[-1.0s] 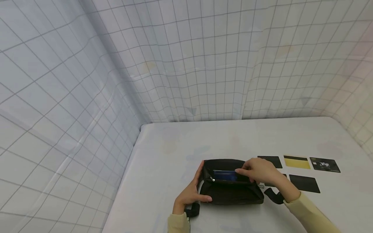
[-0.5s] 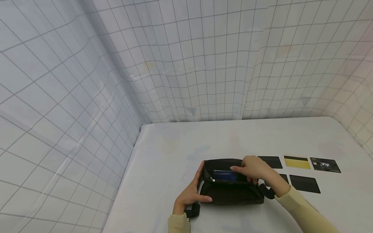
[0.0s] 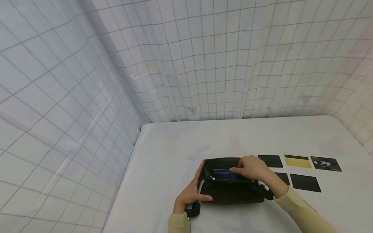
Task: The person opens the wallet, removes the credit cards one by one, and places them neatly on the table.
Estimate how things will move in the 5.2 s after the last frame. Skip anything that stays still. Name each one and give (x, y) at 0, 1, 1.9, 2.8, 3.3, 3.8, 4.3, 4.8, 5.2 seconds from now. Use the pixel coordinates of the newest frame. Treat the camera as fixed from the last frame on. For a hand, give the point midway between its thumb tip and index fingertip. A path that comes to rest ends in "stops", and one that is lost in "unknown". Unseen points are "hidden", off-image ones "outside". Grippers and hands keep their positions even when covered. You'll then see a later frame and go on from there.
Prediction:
blue card with pale stripe: (226, 175) (222, 175) (222, 177) (224, 176) (224, 175) (225, 174) (227, 173) (231, 172) (236, 169)
right hand: (229, 174) (224, 172) (223, 174) (224, 173) (224, 171) (223, 168) (226, 168) (230, 167) (237, 161)

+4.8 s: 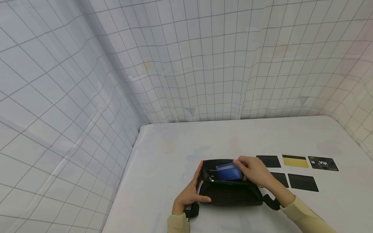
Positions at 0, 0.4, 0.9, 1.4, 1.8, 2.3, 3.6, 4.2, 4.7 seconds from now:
blue card with pale stripe: (230, 172) (235, 168) (253, 161) (283, 159) (311, 161) (329, 173) (333, 178) stops
right hand: (228, 167) (235, 161) (255, 155) (287, 154) (316, 157) (333, 167) (340, 173) (338, 174) (337, 173)

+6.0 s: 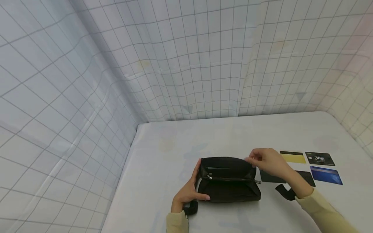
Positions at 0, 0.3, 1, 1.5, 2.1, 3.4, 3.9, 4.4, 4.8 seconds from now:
right hand: (242, 162) (228, 168) (224, 174) (221, 174) (220, 173) (219, 170) (219, 167) (220, 165) (222, 163)

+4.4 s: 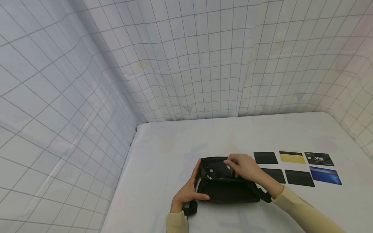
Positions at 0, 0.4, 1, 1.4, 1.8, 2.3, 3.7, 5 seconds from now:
black card with silver chip: (220, 170) (222, 169) (226, 168) (238, 167) (257, 165) (278, 172) (278, 196) (280, 197)
right hand: (220, 166) (221, 164) (226, 162) (240, 162) (262, 163) (284, 170) (280, 189) (282, 190)

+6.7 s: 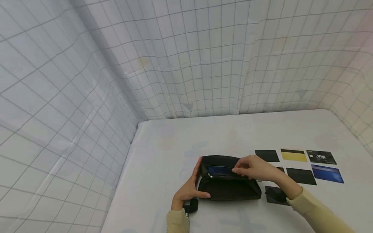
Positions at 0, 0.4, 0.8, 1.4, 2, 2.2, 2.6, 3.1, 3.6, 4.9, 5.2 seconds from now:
right hand: (228, 171) (224, 173) (220, 173) (220, 170) (220, 168) (219, 167) (219, 168) (218, 170) (216, 169) (220, 167) (221, 166)

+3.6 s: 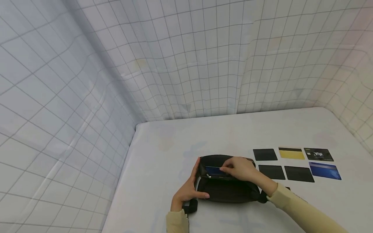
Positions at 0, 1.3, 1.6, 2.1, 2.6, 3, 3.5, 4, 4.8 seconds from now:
blue card with pale stripe: (217, 172) (218, 170) (219, 169) (220, 168) (221, 167) (223, 165) (228, 161) (235, 157) (257, 155)
right hand: (215, 169) (219, 166) (220, 166) (221, 164) (222, 164) (224, 160) (229, 156) (237, 153) (262, 153)

